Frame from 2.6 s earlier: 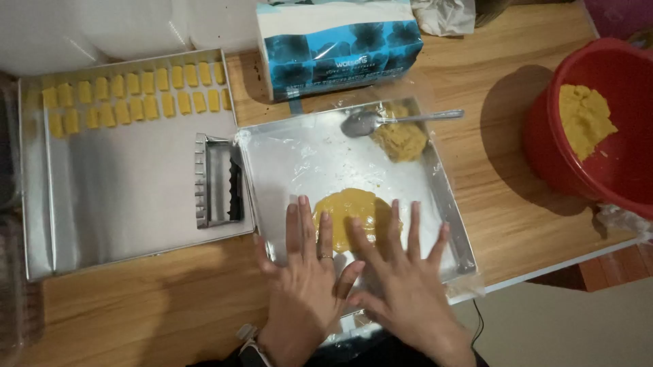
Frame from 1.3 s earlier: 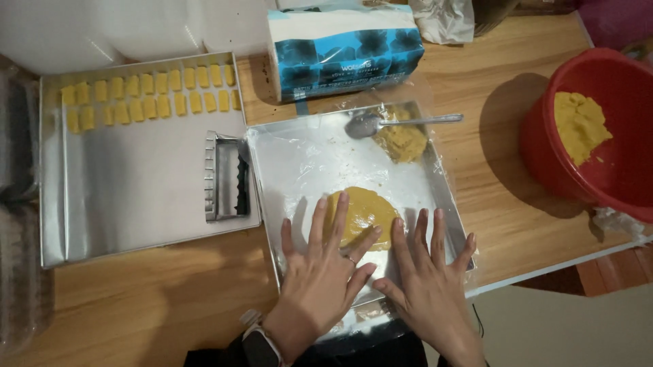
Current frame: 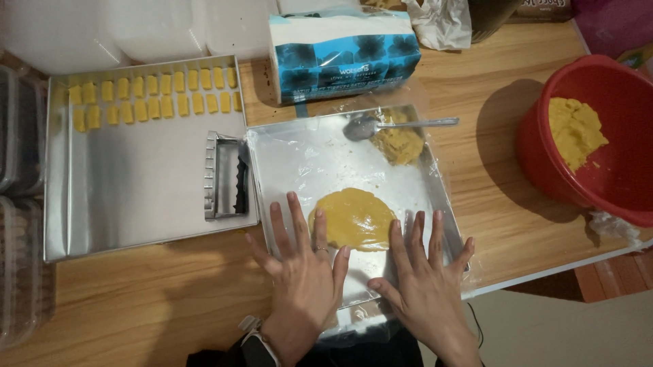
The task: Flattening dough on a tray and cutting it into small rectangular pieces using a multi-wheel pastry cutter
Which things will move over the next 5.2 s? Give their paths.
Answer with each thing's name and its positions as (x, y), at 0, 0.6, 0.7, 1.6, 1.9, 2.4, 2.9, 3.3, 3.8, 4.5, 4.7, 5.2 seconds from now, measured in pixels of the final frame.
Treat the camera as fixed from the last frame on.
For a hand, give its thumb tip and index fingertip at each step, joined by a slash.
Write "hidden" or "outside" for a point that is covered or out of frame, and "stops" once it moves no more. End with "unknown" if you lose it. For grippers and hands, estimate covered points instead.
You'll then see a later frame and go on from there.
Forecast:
left hand: (349, 248)/(322, 205) (355, 248)/(307, 207) (355, 249)/(308, 208) (348, 247)/(339, 205) (349, 249)/(340, 206) (357, 255)/(347, 209) (381, 266)/(378, 213) (366, 247)/(364, 209) (354, 237)/(350, 203) (341, 232)/(338, 196) (339, 231)/(334, 194) (333, 219)/(335, 187)
right hand: (368, 281)/(394, 222) (367, 271)/(390, 212) (349, 276)/(362, 208) (374, 245)/(364, 211) (385, 243)/(376, 210) (389, 240)/(386, 207) stops

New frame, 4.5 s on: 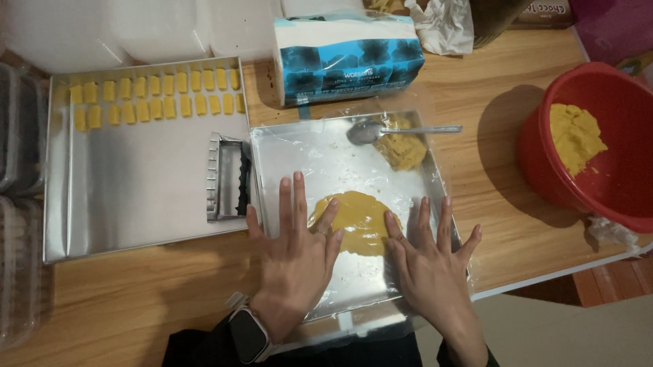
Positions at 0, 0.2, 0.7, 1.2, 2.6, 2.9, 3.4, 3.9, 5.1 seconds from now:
left hand: (342, 234)/(340, 198) (341, 233)/(336, 196) (334, 221)/(337, 189) (328, 229)/(322, 206) (346, 224)/(351, 197) (341, 220)/(346, 195) (341, 222)/(327, 183) (339, 224)/(341, 187) (320, 231)/(356, 189)
right hand: (392, 245)/(385, 212) (392, 245)/(386, 211) (391, 245)/(385, 210) (390, 244)/(385, 210) (392, 245)/(387, 211) (393, 246)/(387, 211) (365, 242)/(358, 206) (346, 237)/(338, 202) (361, 218)/(359, 186)

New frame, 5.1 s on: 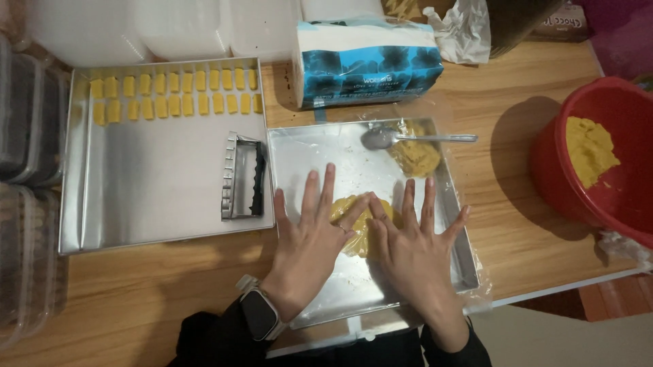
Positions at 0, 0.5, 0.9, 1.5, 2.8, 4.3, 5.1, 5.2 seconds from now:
left hand: (330, 234)/(369, 193) (357, 234)/(362, 194) (358, 236)/(357, 190) stops
right hand: (373, 222)/(371, 191) (382, 227)/(383, 192) (388, 228)/(390, 193) (362, 242)/(359, 206) (403, 247)/(399, 211) (386, 241)/(383, 205) (364, 255)/(355, 220) (366, 250)/(357, 220)

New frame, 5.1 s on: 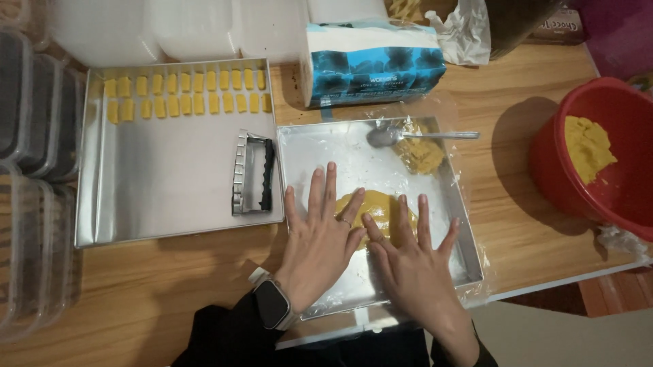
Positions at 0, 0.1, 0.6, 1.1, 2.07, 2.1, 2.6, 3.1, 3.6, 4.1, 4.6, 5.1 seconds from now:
left hand: (366, 229)/(365, 186) (366, 228)/(364, 187) (365, 229)/(364, 186) (365, 230)/(363, 187) (366, 230)/(363, 187) (366, 230)/(363, 187) (365, 230)/(362, 187) (365, 230)/(362, 187) (366, 229)/(362, 186) (372, 227)/(365, 184) (399, 243)/(401, 195) (397, 243)/(400, 201)
right hand: (373, 247)/(364, 214) (375, 243)/(366, 214) (397, 241)/(389, 210) (408, 239)/(400, 206) (382, 217)/(379, 188) (384, 217)/(380, 188) (396, 222)/(395, 187) (402, 224)/(400, 190) (406, 224)/(407, 190) (400, 241)/(395, 205) stops

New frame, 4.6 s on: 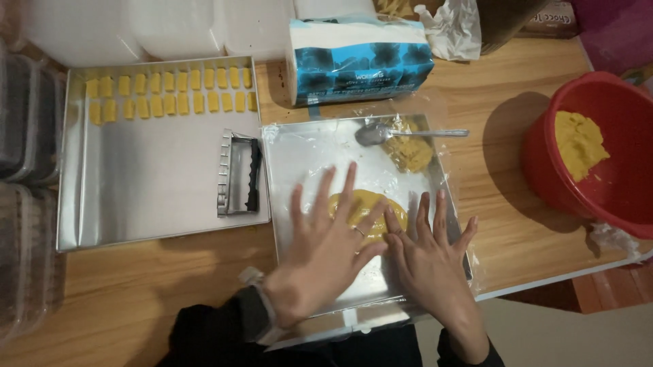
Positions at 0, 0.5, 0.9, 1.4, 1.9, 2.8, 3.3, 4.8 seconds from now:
left hand: (386, 244)/(387, 195) (386, 244)/(389, 201) (379, 238)/(382, 201) (366, 226)/(371, 193) (358, 224)/(360, 188) (360, 236)/(363, 200) (352, 234)/(348, 194) (353, 236)/(350, 191)
right hand: (392, 239)/(385, 205) (393, 240)/(387, 207) (393, 242)/(387, 206) (394, 242)/(388, 209) (395, 243)/(389, 208) (394, 241)/(390, 206) (396, 243)/(393, 207) (391, 224)/(392, 192)

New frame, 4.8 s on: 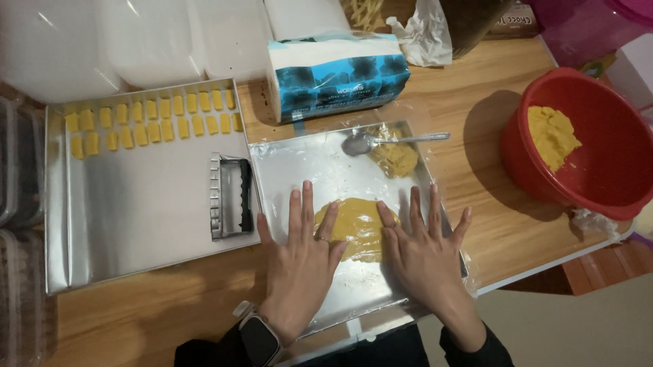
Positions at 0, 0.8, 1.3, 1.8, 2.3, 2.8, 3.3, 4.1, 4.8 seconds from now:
left hand: (347, 246)/(339, 201) (352, 244)/(345, 198) (351, 240)/(336, 202) (379, 262)/(374, 215) (363, 254)/(361, 218) (347, 251)/(339, 213) (339, 248)/(325, 210) (372, 239)/(374, 205) (349, 229)/(346, 197)
right hand: (383, 230)/(381, 199) (360, 243)/(350, 214) (394, 230)/(385, 205) (389, 235)/(385, 205) (393, 239)/(385, 205) stops

